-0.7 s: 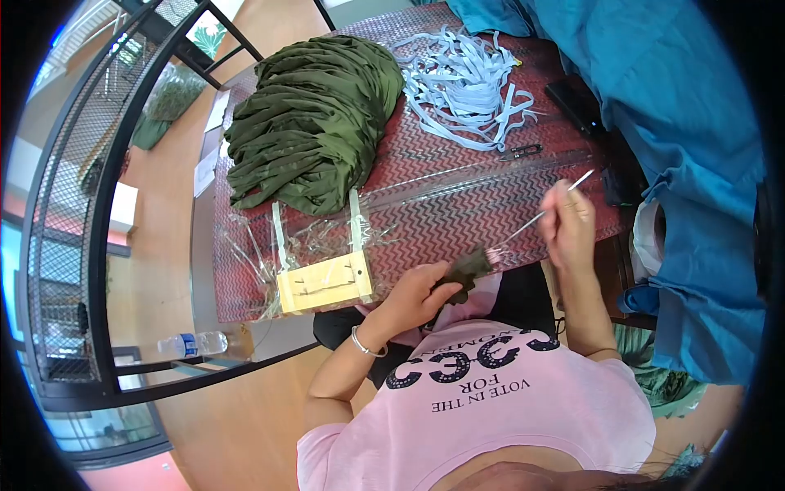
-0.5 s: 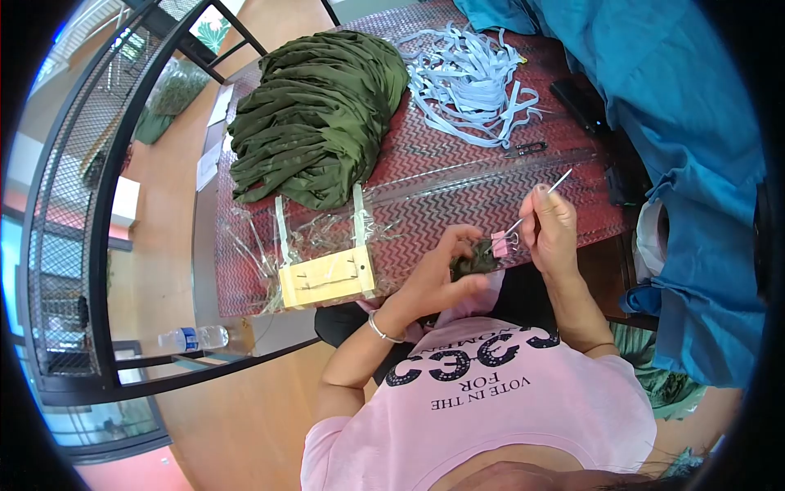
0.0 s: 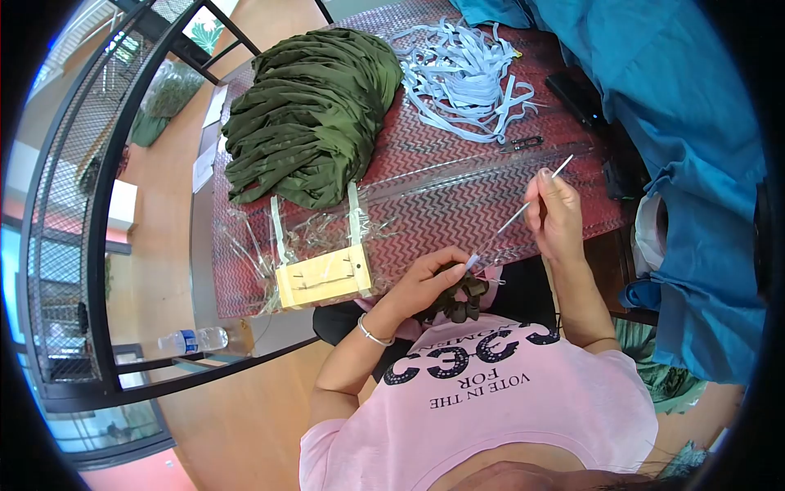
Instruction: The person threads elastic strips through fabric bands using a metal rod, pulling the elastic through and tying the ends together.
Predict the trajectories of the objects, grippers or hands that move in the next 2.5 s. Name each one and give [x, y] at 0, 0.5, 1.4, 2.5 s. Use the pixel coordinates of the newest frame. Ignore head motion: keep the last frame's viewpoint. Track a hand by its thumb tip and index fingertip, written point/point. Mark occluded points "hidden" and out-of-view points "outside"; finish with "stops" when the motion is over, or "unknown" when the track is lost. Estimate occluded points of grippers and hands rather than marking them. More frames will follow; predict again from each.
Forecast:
gathered olive green fabric band: [457, 298] [437, 262] [449, 267] [458, 276]
light blue elastic strip: [472, 261] [450, 229] [459, 230] [460, 238]
left hand: [464, 267]/[473, 266] [442, 239]/[440, 230] [452, 241]/[453, 232] [460, 245]/[463, 243]
right hand: [546, 173]/[531, 196] [530, 185]/[530, 182] [464, 219]/[460, 215] [466, 239]/[463, 236]

